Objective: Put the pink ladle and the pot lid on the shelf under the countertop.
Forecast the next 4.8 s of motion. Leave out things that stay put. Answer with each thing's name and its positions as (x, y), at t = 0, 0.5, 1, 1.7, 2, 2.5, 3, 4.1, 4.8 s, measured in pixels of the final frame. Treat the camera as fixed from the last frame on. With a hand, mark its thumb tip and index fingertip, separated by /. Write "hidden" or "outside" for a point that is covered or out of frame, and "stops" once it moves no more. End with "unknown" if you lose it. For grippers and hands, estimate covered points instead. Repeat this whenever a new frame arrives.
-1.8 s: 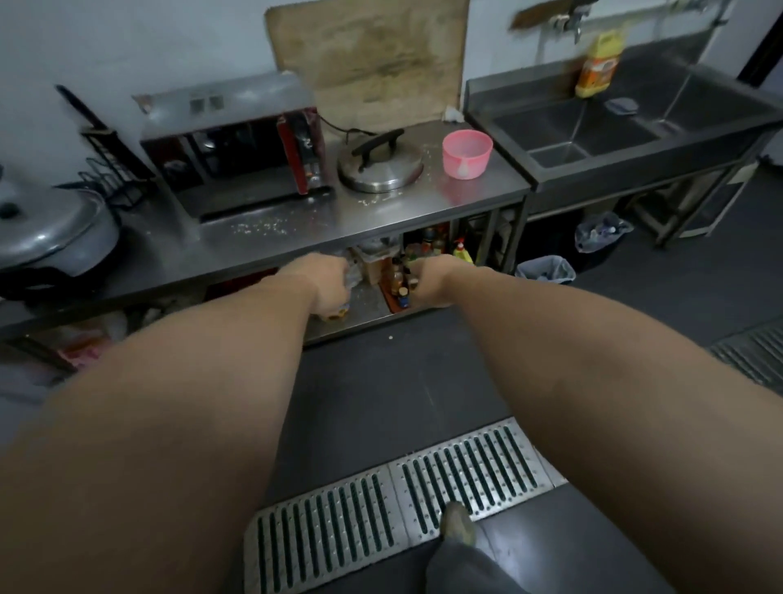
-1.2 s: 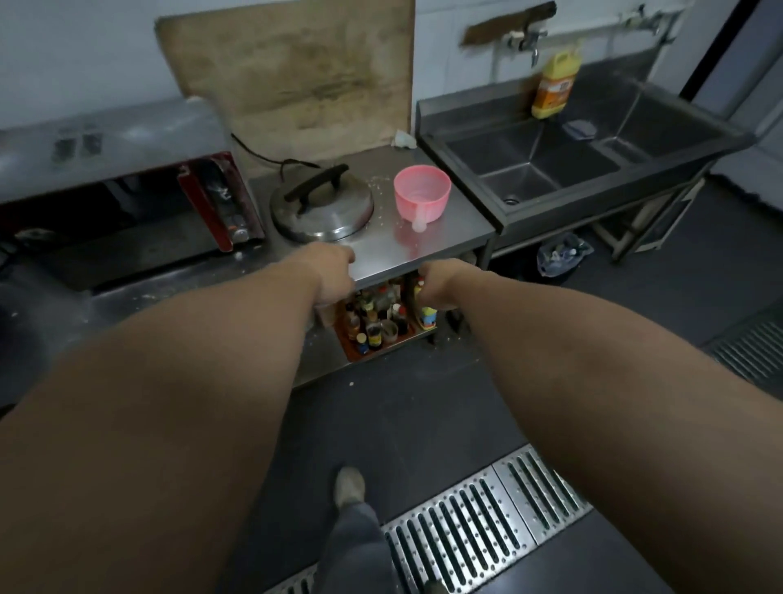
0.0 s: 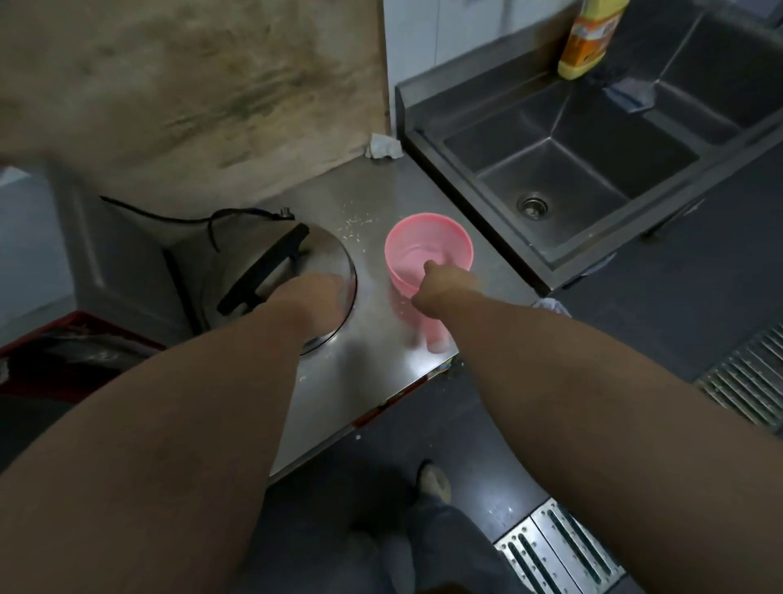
pink plastic ladle: (428, 254) (428, 254) (423, 260) (428, 378) (437, 455) (481, 589) (367, 511) (340, 435) (273, 498)
left hand: (339, 297)/(336, 286) (363, 293)/(365, 276) (309, 310)/(314, 296) (314, 379)/(336, 360) (324, 442)/(342, 420) outside/(381, 568) (285, 550)/(294, 520) (261, 515)/(266, 498) (333, 538)/(350, 497)
right hand: (421, 296)/(432, 274) (426, 307)/(441, 279) (412, 309)/(424, 296) (417, 442)/(433, 419) (429, 528)/(441, 498) outside (368, 564)/(376, 547) (306, 447)/(320, 429) (379, 510)/(399, 463)

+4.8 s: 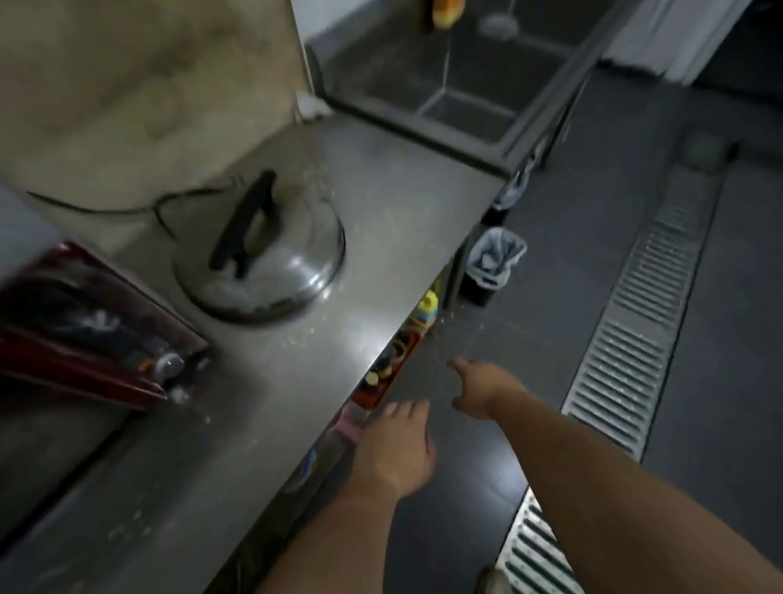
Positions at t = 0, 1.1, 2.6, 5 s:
steel pot lid with black handle: (259, 250) (262, 253) (358, 364) outside
left hand: (429, 428)/(426, 390) (267, 224)/(259, 209) (366, 333)/(364, 281) outside
right hand: (454, 401)/(451, 358) (353, 262)/(351, 230) (483, 226)/(474, 166) (256, 586)/(244, 543)

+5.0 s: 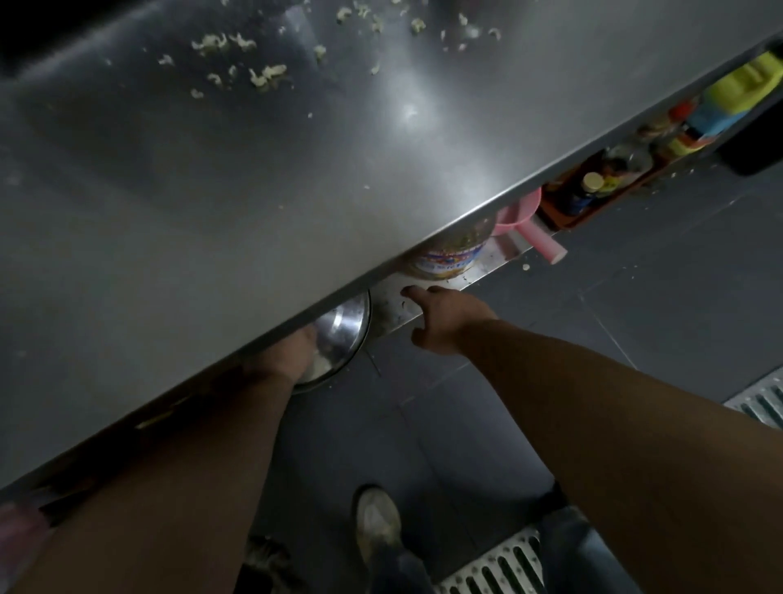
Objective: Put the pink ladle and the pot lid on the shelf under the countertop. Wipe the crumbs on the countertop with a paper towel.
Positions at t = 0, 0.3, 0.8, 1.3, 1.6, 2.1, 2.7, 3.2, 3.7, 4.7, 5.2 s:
left hand: (310, 320)/(298, 313) (382, 372)/(367, 318) outside unknown
right hand: (413, 332)/(405, 282) (480, 360)/(468, 293) unknown

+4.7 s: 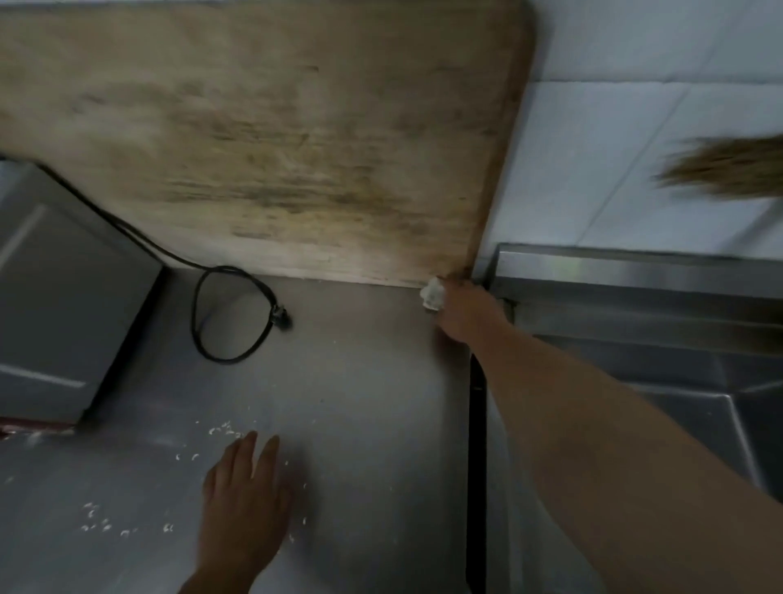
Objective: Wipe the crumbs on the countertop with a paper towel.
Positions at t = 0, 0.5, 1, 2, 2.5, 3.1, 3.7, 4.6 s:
crumpled white paper towel: (433, 294) (421, 294) (322, 381) (340, 329) (202, 470) (282, 356) (298, 361) (372, 361)
left hand: (286, 489)/(272, 456) (249, 473)/(235, 442) (193, 516)/(184, 482) (161, 506)/(160, 460) (161, 510)/(168, 470) (162, 511)/(170, 468) (151, 510)/(159, 465) (154, 508)/(159, 463)
right hand: (437, 309)/(444, 289) (417, 307)/(433, 291) (323, 388)/(325, 369) (328, 343)/(349, 334) (206, 487)/(202, 466) (277, 369)/(282, 355) (301, 378)/(301, 364) (376, 381)/(377, 367)

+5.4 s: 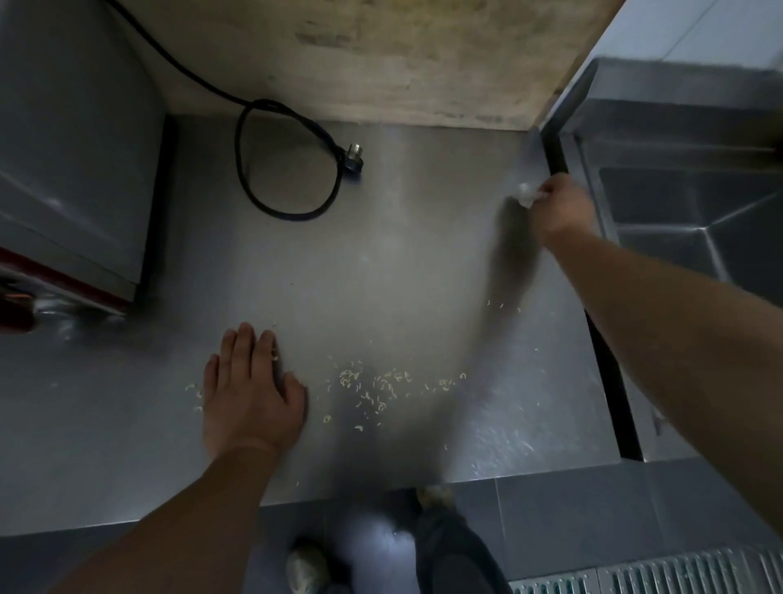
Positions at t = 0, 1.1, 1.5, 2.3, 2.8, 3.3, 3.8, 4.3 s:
crumpled white paper towel: (529, 195) (501, 316) (516, 332) (546, 371) (485, 406) (515, 405) (412, 385) (400, 371)
right hand: (544, 201)/(543, 197) (513, 339)/(517, 325) (527, 356)/(530, 339) (558, 404)/(562, 384) (489, 436)/(491, 418) (513, 437)/(520, 419) (417, 402)/(421, 385) (404, 394)/(407, 376)

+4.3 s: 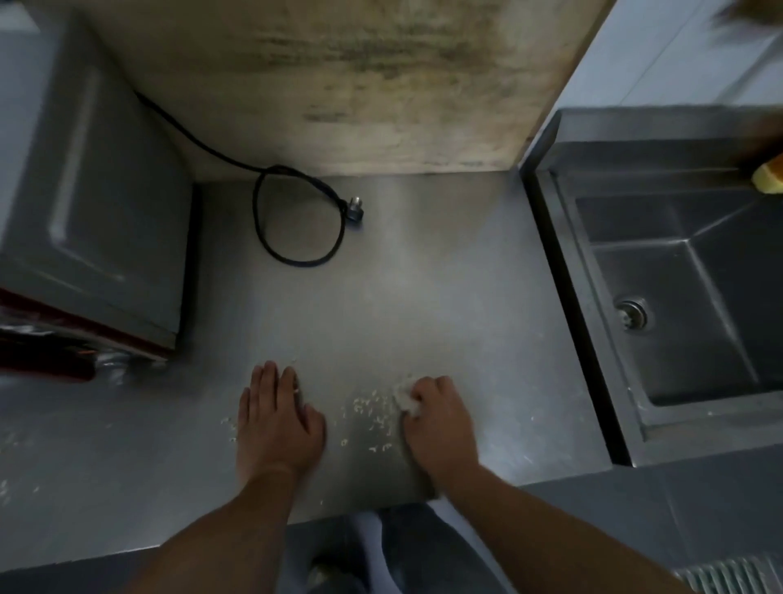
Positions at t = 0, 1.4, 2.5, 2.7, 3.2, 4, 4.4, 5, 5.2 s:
crumpled white paper towel: (406, 397) (379, 278) (376, 283) (369, 281) (326, 228) (321, 182) (243, 226) (224, 211) (203, 268)
black power cord with plug: (298, 212) (297, 204) (311, 190) (312, 189) (286, 196) (266, 94) (263, 101) stops
left hand: (305, 405)/(283, 371) (266, 237)/(276, 236) (290, 205)/(278, 210) (301, 194)/(288, 199) (269, 155)/(252, 157) (202, 4)/(201, 2) (206, 16)/(196, 22) (197, 27)/(203, 18) (194, 23)/(207, 19)
right hand: (410, 417)/(412, 401) (383, 291)/(388, 281) (380, 298)/(382, 286) (374, 295)/(376, 284) (326, 244)/(328, 236) (325, 188)/(329, 180) (249, 246)/(245, 225) (230, 229)/(229, 200) (210, 276)/(209, 264)

